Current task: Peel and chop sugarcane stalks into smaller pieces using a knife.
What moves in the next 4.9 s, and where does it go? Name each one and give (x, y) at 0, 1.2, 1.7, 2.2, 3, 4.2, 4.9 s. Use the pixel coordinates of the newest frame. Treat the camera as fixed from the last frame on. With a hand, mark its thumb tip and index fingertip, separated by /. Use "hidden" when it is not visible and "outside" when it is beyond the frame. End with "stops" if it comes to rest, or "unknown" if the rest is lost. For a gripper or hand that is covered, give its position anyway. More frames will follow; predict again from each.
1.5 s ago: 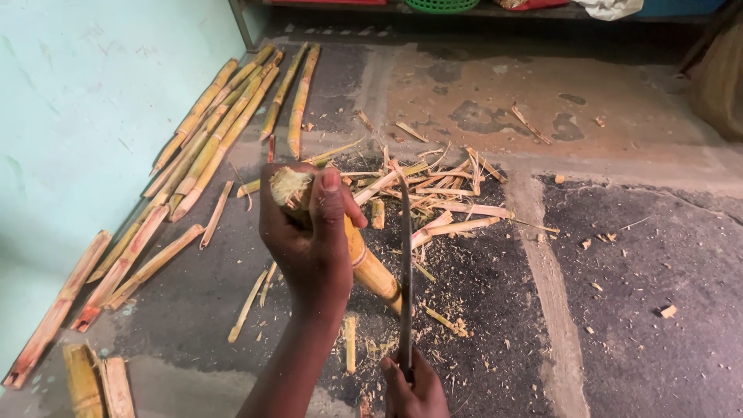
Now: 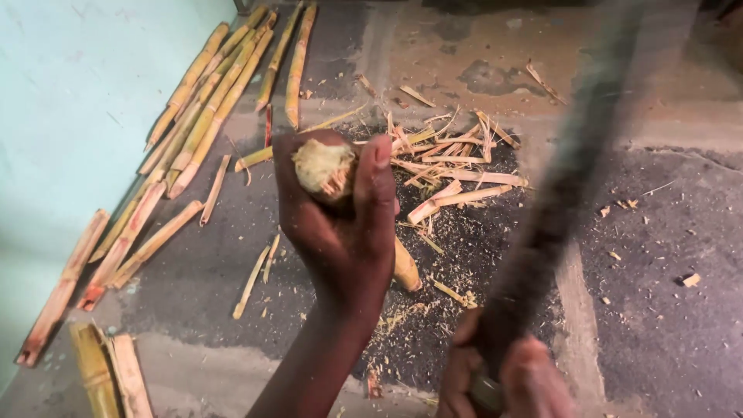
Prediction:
thick yellow sugarcane stalk: (360, 215) (403, 237) (403, 211) (395, 213) (377, 226) (416, 230) (378, 230)
long steel knife: (555, 197) (490, 233) (509, 210) (566, 192) (471, 240) hidden (432, 268)
left hand: (374, 148)/(349, 159) (416, 179)/(384, 181) (428, 166)/(393, 170) (412, 169)/(382, 171) (385, 169)/(357, 167) (432, 179)/(396, 193) (397, 173)/(355, 178)
right hand: (520, 334)/(459, 339) (502, 302)/(465, 338) (515, 320)/(466, 337) (533, 335)/(478, 333) (489, 314)/(448, 337) (448, 381)/(426, 406) (447, 344)/(415, 371)

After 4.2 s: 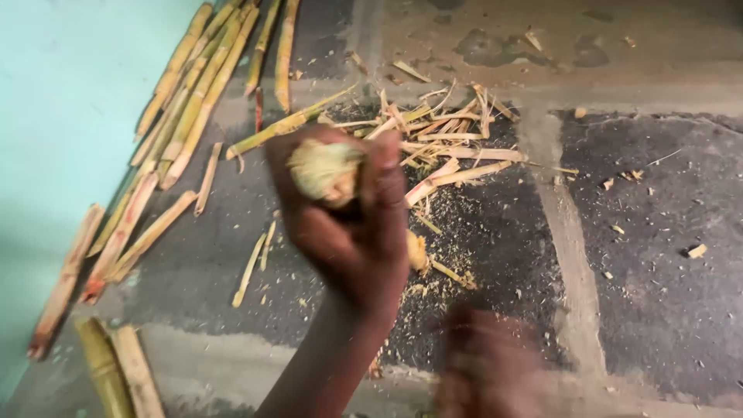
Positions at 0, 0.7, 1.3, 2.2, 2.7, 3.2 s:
thick yellow sugarcane stalk: (366, 209) (325, 212) (358, 196) (335, 199) (296, 184) (315, 196)
long steel knife: hidden (418, 247) (435, 247) (423, 243) (434, 236) (457, 225)
left hand: (376, 151)/(341, 170) (338, 148)/(297, 157) (405, 174)/(360, 154) (358, 137)/(334, 146) (301, 120)/(281, 127) (328, 134)/(321, 156)
right hand: (444, 358)/(424, 383) (437, 322)/(406, 351) (455, 309)/(411, 343) (450, 321)/(411, 351) (450, 331)/(411, 356) (465, 326)/(422, 347)

